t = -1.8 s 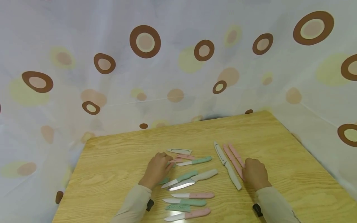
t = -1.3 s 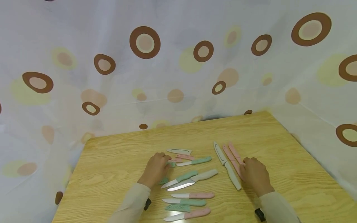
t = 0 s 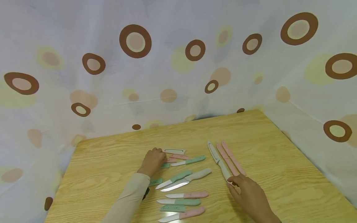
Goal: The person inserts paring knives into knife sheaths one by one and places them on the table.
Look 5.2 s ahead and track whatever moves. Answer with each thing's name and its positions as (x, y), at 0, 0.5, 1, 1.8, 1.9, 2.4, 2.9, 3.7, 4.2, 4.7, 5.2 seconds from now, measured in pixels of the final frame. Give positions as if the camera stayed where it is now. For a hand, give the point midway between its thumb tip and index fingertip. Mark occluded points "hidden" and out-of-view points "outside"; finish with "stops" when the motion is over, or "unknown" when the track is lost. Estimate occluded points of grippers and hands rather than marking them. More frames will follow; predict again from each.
pink knife sheath: (171, 160) (170, 159) (168, 159) (167, 152) (167, 154) (168, 159) (161, 160) (161, 163) (160, 164) (160, 165) (162, 166)
pink-handled paring knife: (187, 195) (187, 195) (187, 195) (187, 195) (187, 195) (187, 195) (186, 195) (186, 194) (182, 189) (190, 169) (192, 170)
left hand: (170, 157) (167, 157) (165, 157) (167, 152) (167, 154) (167, 158) (161, 160) (161, 163) stops
right hand: (230, 181) (228, 185) (226, 188) (216, 184) (214, 183) (197, 184) (192, 193) (193, 192) (190, 187) (197, 168) (199, 168)

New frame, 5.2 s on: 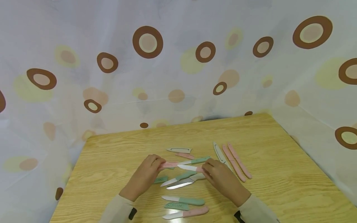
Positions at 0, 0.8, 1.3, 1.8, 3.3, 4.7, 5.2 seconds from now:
pink knife sheath: (170, 165) (182, 171) (184, 173) (194, 171) (239, 149) stops
pink-handled paring knife: (199, 170) (197, 173) (197, 176) (208, 176) (246, 160) stops
left hand: (170, 163) (182, 169) (184, 170) (182, 163) (180, 163) (192, 156) (190, 156)
right hand: (206, 168) (203, 172) (203, 175) (215, 176) (249, 164) (234, 187) (231, 191)

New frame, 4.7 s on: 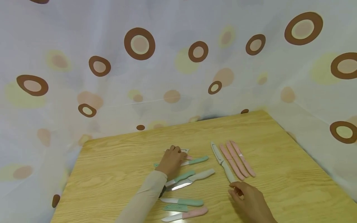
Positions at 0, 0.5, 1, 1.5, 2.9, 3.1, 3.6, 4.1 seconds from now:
pink knife sheath: (188, 157) (186, 160) (186, 160) (184, 158) (173, 168) stops
left hand: (189, 157) (187, 157) (187, 158) (183, 156) (177, 166) stops
right hand: (231, 186) (229, 190) (226, 192) (225, 193) (194, 209) (195, 211) (196, 214) (198, 213)

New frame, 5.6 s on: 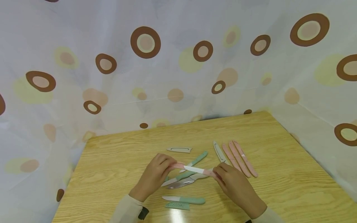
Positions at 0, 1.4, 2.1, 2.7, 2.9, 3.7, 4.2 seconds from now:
pink knife sheath: (177, 165) (184, 169) (206, 161) (244, 142) (244, 147) stops
pink-handled paring knife: (207, 172) (198, 173) (221, 167) (253, 154) (252, 157) stops
left hand: (180, 163) (187, 166) (176, 164) (171, 165) (170, 166) (170, 167) (173, 162)
right hand: (217, 173) (208, 173) (229, 168) (259, 158) (259, 162) (258, 162) (233, 172)

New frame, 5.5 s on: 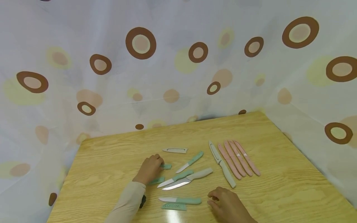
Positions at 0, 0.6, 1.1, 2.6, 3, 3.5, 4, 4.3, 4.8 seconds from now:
mint green knife sheath: (166, 166) (165, 162) (163, 157) (165, 165) (165, 165) (165, 162) (166, 164) (169, 166) (179, 171)
green-handled paring knife: (180, 200) (180, 200) (180, 200) (181, 201) (181, 200) (194, 173) stops
left hand: (168, 165) (168, 161) (166, 156) (169, 163) (168, 164) (168, 161) (170, 163) (172, 165) (179, 168)
right hand: (212, 198) (210, 194) (199, 190) (197, 198) (197, 197) (209, 176) (209, 174) (209, 173) (205, 173)

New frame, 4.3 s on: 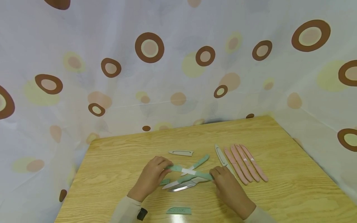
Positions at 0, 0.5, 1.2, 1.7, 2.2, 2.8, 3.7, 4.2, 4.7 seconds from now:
mint green knife sheath: (175, 168) (184, 173) (190, 166) (233, 143) (253, 148) stops
green-handled paring knife: (200, 175) (198, 176) (204, 171) (244, 156) (261, 160) stops
mint green knife sheath: (164, 181) (164, 181) (164, 181) (164, 181) (161, 181) (161, 181) (165, 162) stops
left hand: (177, 167) (184, 170) (170, 167) (165, 181) (165, 182) (165, 181) (170, 162) stops
right hand: (215, 177) (210, 176) (220, 174) (252, 164) (270, 170) (269, 171) (244, 162) (221, 170) (203, 173)

